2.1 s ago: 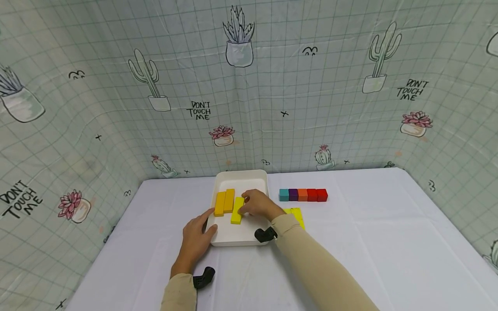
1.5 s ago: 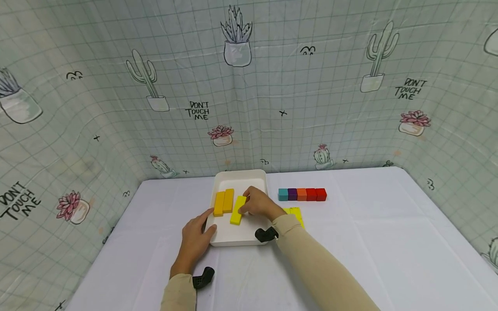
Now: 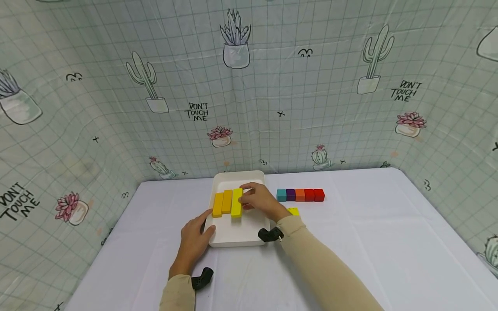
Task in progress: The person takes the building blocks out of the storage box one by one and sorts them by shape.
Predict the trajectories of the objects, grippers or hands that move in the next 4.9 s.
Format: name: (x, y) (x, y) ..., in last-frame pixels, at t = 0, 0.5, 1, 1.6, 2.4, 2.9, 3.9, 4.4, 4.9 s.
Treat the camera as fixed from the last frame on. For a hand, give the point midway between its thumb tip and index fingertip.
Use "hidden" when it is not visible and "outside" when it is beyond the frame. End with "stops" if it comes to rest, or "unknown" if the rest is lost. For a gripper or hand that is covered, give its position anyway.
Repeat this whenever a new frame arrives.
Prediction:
yellow rectangular block: (237, 203) (239, 196) (250, 198) (263, 204) (283, 210) (302, 213) (307, 219) stops
right hand: (241, 193) (244, 187) (255, 187) (268, 192) (287, 198) (305, 201) (309, 207) (308, 208) (307, 210)

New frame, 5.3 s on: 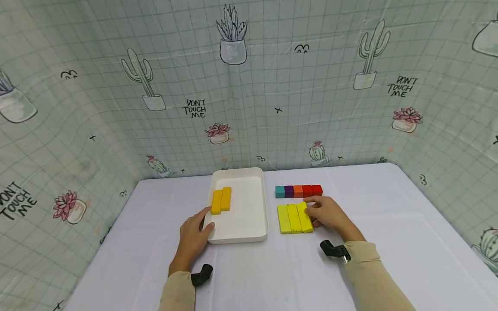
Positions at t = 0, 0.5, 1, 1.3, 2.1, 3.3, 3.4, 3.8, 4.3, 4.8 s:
right hand: (305, 206) (306, 208) (305, 207) (305, 208) (308, 200) (262, 185) (260, 184) (251, 183) (243, 183) (237, 187)

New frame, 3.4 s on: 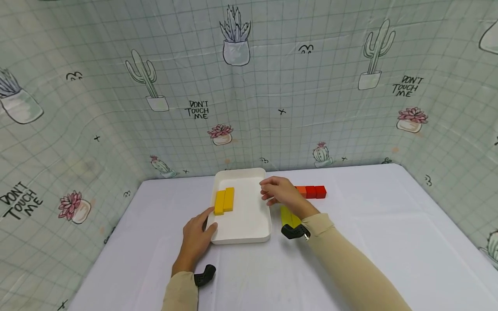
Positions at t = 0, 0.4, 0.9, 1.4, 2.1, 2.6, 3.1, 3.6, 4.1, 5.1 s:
orange-yellow rectangular block: (229, 199) (229, 199) (229, 199) (229, 199) (229, 199) (229, 199) (229, 199) (229, 199) (231, 198) (236, 190)
right hand: (263, 185) (254, 184) (246, 184) (240, 187) (233, 193) (233, 195) (233, 194) (233, 195) (235, 194) (240, 183)

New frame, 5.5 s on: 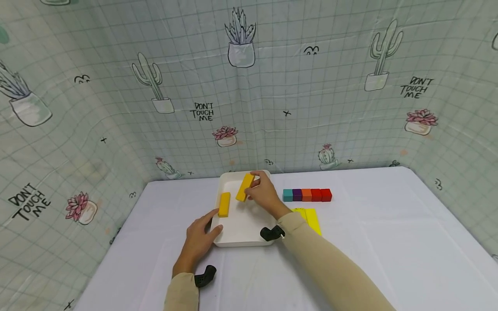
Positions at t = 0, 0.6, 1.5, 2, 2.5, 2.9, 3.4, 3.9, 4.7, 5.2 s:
orange-yellow rectangular block: (244, 187) (248, 189) (252, 193) (256, 197) (259, 199) (264, 197) (272, 199) (276, 199) (290, 202) (296, 202)
right hand: (249, 181) (252, 182) (257, 185) (260, 189) (264, 190) (269, 187) (277, 189) (281, 190) (294, 193) (301, 193)

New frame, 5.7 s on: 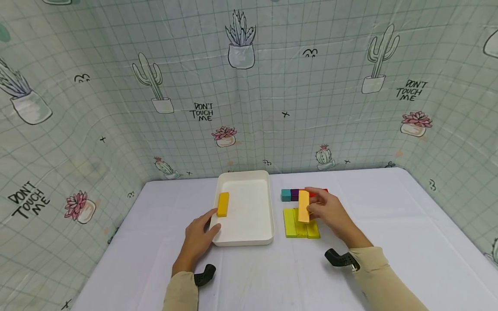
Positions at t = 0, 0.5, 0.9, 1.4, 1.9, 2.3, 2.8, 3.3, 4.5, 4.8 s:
orange-yellow rectangular block: (303, 206) (311, 211) (318, 213) (323, 217) stops
right hand: (307, 197) (313, 200) (319, 201) (323, 206) (323, 208) (321, 211) (322, 211) (321, 213) (305, 195) (290, 193)

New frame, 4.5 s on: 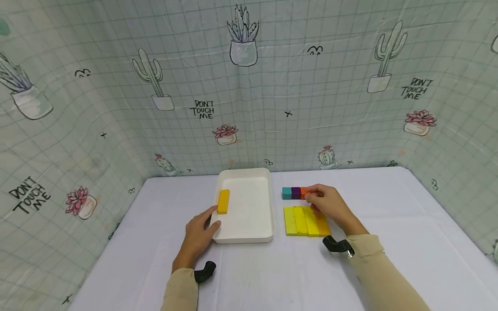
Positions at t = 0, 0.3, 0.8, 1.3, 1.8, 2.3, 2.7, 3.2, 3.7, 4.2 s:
right hand: (306, 194) (291, 192) (267, 188) (255, 187) (241, 191) (236, 192) (233, 192) (230, 192) (228, 195) (228, 197)

